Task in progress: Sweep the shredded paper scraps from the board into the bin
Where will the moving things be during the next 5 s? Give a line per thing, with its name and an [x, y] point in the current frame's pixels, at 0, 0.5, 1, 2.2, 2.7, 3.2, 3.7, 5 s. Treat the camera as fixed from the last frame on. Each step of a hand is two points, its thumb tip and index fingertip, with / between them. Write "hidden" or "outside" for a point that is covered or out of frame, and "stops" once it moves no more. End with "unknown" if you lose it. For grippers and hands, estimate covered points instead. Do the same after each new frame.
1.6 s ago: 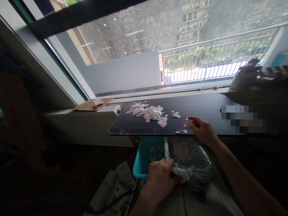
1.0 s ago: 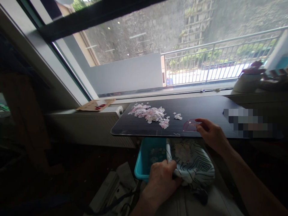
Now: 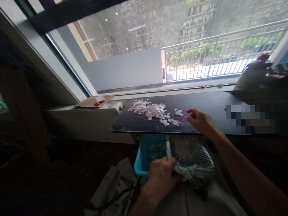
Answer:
pink transparent protractor: [185, 118] [185, 114] [186, 117] [184, 116] [179, 118] [174, 122] [175, 120] [189, 118]
right hand: [188, 116]/[187, 112] [189, 115]/[186, 110] [190, 116]/[187, 112] [187, 115]/[184, 111] [182, 117]/[181, 114] [178, 121]/[175, 117] [179, 120]/[176, 117] [193, 117]/[191, 114]

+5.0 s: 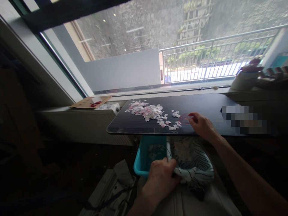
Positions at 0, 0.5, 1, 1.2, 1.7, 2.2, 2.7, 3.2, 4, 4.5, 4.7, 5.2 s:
pink transparent protractor: [186, 119] [181, 119] [185, 122] [185, 123] [174, 128] [174, 120] [186, 117] [183, 118] [193, 124] [184, 124] [181, 129] [180, 130]
right hand: [190, 119]/[188, 115] [186, 119]/[183, 115] [190, 123]/[187, 118] [189, 123]/[188, 119] [179, 130]/[177, 125] [178, 120]/[176, 116] [189, 117]/[188, 113] [188, 117]/[186, 114] [198, 123]/[196, 120] [189, 125]/[186, 123] [188, 129]/[185, 127] [186, 130]/[183, 128]

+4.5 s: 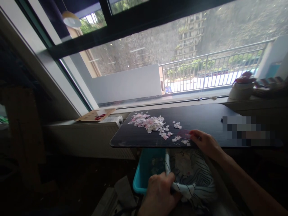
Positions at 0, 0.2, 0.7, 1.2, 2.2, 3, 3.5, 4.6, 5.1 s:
pink transparent protractor: [186, 136] [183, 142] [182, 142] [183, 145] [180, 129] [181, 130] [176, 130] [175, 129] [181, 133]
right hand: [191, 136]/[189, 135] [190, 141]/[188, 139] [189, 142]/[186, 140] [192, 145]/[189, 143] [184, 130]/[181, 127] [184, 130]/[182, 126] [180, 131]/[177, 127] [181, 131]/[178, 128] [187, 130]/[185, 129]

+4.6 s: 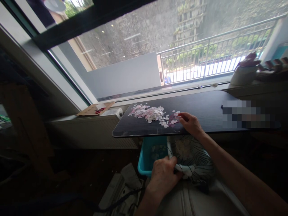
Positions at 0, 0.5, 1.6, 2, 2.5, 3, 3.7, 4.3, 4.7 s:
pink transparent protractor: [175, 118] [181, 120] [178, 122] [178, 126] [176, 124] [176, 122] [178, 122] [177, 122] [179, 121]
teal bin with striped cloth liner: [173, 157] [174, 157] [179, 157] [179, 156] [179, 156] [174, 156] [172, 157] stops
left hand: [180, 172]/[175, 168] [181, 172]/[176, 168] [186, 172]/[181, 167] [186, 172]/[181, 166] [188, 173]/[181, 167] [182, 174]/[175, 170] [179, 173]/[173, 169] stops
right hand: [180, 119]/[178, 116] [186, 117]/[184, 117] [183, 121]/[180, 119] [181, 123]/[179, 122] [182, 123]/[179, 121] [182, 122]/[179, 120] [184, 120]/[182, 118] [181, 120]/[180, 118] [184, 120]/[183, 118]

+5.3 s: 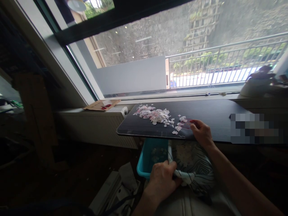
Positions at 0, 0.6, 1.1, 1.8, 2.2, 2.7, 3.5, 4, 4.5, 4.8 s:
pink transparent protractor: [187, 125] [197, 126] [198, 127] [199, 128] [199, 128] [199, 128] [199, 128] [200, 124] [188, 120] [187, 121]
right hand: [191, 124]/[189, 122] [192, 125]/[190, 121] [183, 123]/[181, 124] [177, 129]/[175, 129] [178, 128]/[178, 131] [182, 120]/[182, 121] [192, 119]/[188, 117] [199, 127]/[201, 122] [190, 124]/[187, 120] [186, 126]/[184, 124]

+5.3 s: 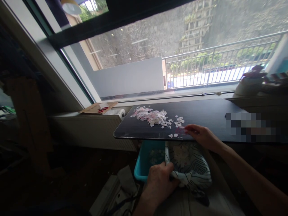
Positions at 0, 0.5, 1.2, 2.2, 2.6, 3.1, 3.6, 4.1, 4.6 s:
pink transparent protractor: [181, 130] [178, 132] [184, 122] [178, 126] [177, 125] [176, 123] [173, 125] [179, 130] [181, 130]
left hand: [176, 179]/[172, 175] [176, 179]/[171, 175] [175, 179]/[171, 175] [174, 179]/[171, 175] [174, 179]/[171, 174] [174, 179]/[171, 175] [175, 179]/[171, 175] [171, 180]/[167, 176] [170, 182]/[167, 178]
right hand: [186, 132]/[184, 130] [182, 132]/[179, 130] [181, 124]/[180, 119] [177, 126]/[173, 123] [177, 125]/[174, 122] [176, 125]/[173, 122] [175, 128]/[172, 126] [178, 128]/[175, 126] [179, 130]/[174, 127]

